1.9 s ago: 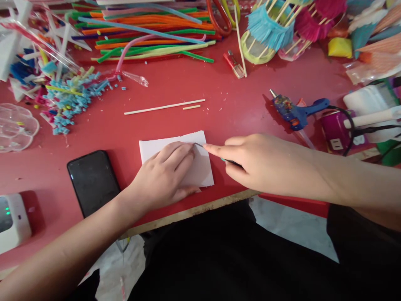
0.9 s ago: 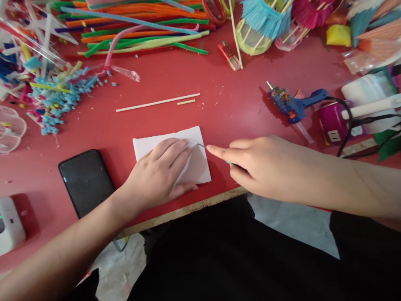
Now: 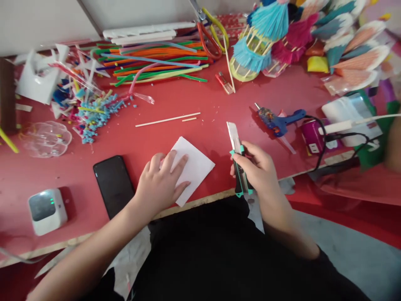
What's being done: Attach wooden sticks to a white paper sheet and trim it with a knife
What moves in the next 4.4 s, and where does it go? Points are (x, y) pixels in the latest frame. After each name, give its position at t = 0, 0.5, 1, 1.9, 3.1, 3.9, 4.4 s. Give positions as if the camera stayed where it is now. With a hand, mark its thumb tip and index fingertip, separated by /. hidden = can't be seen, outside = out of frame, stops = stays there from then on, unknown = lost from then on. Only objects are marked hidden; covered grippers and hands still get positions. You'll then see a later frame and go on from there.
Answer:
white paper sheet: (187, 171) (184, 170) (181, 170) (169, 162) (167, 166) stops
green and black utility knife: (239, 163) (231, 164) (230, 159) (202, 172) (206, 151) (205, 147) (205, 147)
short wooden stick: (189, 120) (189, 120) (189, 120) hidden (186, 161) stops
left hand: (186, 180)/(185, 157) (178, 176)/(184, 161) (181, 126)/(183, 124) (178, 158)/(184, 158) (184, 170)/(190, 166) (188, 169)/(189, 166) (188, 169)/(191, 166)
right hand: (232, 156)/(231, 146) (222, 154)/(222, 149) (222, 147)/(222, 145) (198, 180)/(198, 170) (197, 160)/(199, 149) (195, 155)/(200, 146) (195, 155)/(200, 146)

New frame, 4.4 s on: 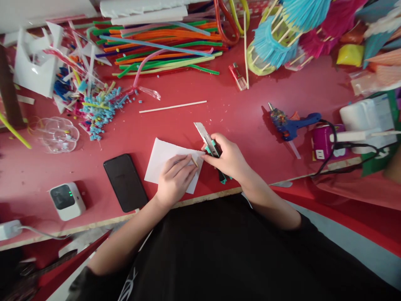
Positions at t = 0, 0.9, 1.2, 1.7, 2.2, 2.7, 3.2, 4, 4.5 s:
green and black utility knife: (212, 150) (212, 173) (210, 176) (206, 178) (205, 178) (206, 179) (207, 181) (209, 186) (210, 188)
right hand: (201, 157)/(207, 148) (215, 178)/(203, 161) (214, 181)/(200, 165) (211, 183)/(198, 165) (209, 185)/(198, 165) (210, 186)/(199, 167) (212, 188)/(200, 169) (214, 194)/(203, 174) (216, 196)/(204, 176)

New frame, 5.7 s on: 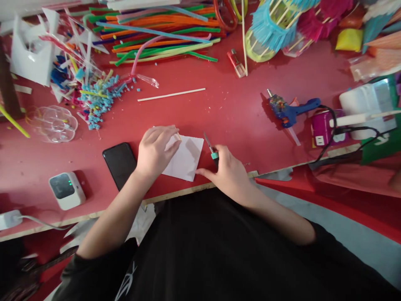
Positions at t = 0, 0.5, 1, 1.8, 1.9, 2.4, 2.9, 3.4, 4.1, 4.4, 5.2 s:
white paper sheet: (177, 156) (183, 151) (191, 153) (179, 167) stops
green and black utility knife: (215, 156) (221, 126) (230, 139) (205, 152) (209, 149) (217, 146) (218, 150) (210, 163) (206, 166) (204, 167) (202, 168)
short wooden stick: (178, 136) (169, 136) (174, 155) (188, 151) stops
left hand: (178, 141)/(178, 132) (169, 144)/(163, 132) (175, 162)/(165, 152) (188, 157)/(183, 146) (187, 156)/(183, 147) (189, 157)/(181, 154) stops
right hand: (196, 169)/(210, 151) (204, 148)/(219, 125) (219, 144)/(226, 140) (197, 162)/(201, 151) (198, 159)/(204, 149) (200, 154)/(208, 147) (212, 153)/(210, 138) (212, 166)/(201, 152) (209, 169)/(197, 155) (208, 172)/(197, 155) (207, 172)/(196, 157)

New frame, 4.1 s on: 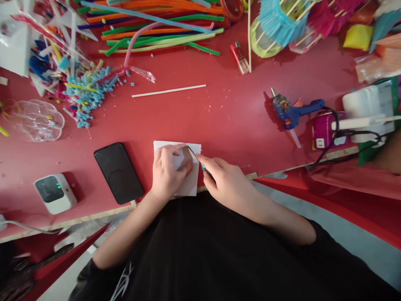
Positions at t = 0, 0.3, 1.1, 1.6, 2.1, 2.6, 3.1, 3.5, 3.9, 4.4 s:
green and black utility knife: (205, 169) (203, 170) (201, 170) (200, 169) (201, 170) (202, 172) (205, 175) (206, 177) (207, 178) (234, 162)
right hand: (208, 172)/(195, 157) (208, 175)/(196, 157) (206, 175)/(195, 158) (205, 176)/(195, 158) (206, 177)/(195, 158) (209, 180)/(197, 160) (212, 184)/(198, 163) (213, 185)/(199, 165) (213, 188)/(200, 167) (231, 163)/(224, 143)

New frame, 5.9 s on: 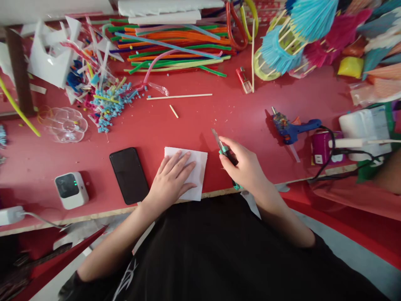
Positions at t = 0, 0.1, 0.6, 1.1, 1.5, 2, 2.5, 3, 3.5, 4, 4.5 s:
white paper sheet: (184, 173) (188, 170) (192, 158) (187, 163) stops
green and black utility knife: (227, 155) (226, 154) (231, 155) (224, 162) (222, 165) stops
left hand: (192, 183)/(196, 165) (191, 179)/(201, 165) (199, 174)/(207, 171) (193, 173)/(204, 162) (191, 173)/(204, 160) (195, 172)/(204, 159) stops
right hand: (224, 155)/(218, 139) (223, 156)/(216, 140) (230, 158)/(220, 141) (226, 163)/(211, 151) (225, 166)/(210, 154) stops

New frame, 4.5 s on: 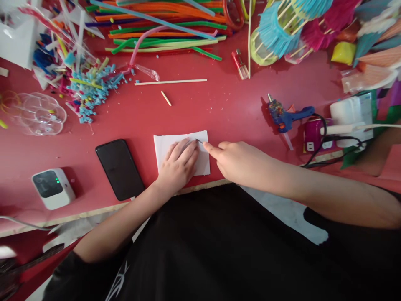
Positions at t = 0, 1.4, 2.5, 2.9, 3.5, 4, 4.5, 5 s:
right hand: (224, 158)/(204, 144) (234, 166)/(214, 150) (217, 157)/(202, 141) (216, 158)/(201, 142) (223, 163)/(202, 144) (218, 158)/(201, 141) (224, 161)/(204, 145) (231, 166)/(208, 148)

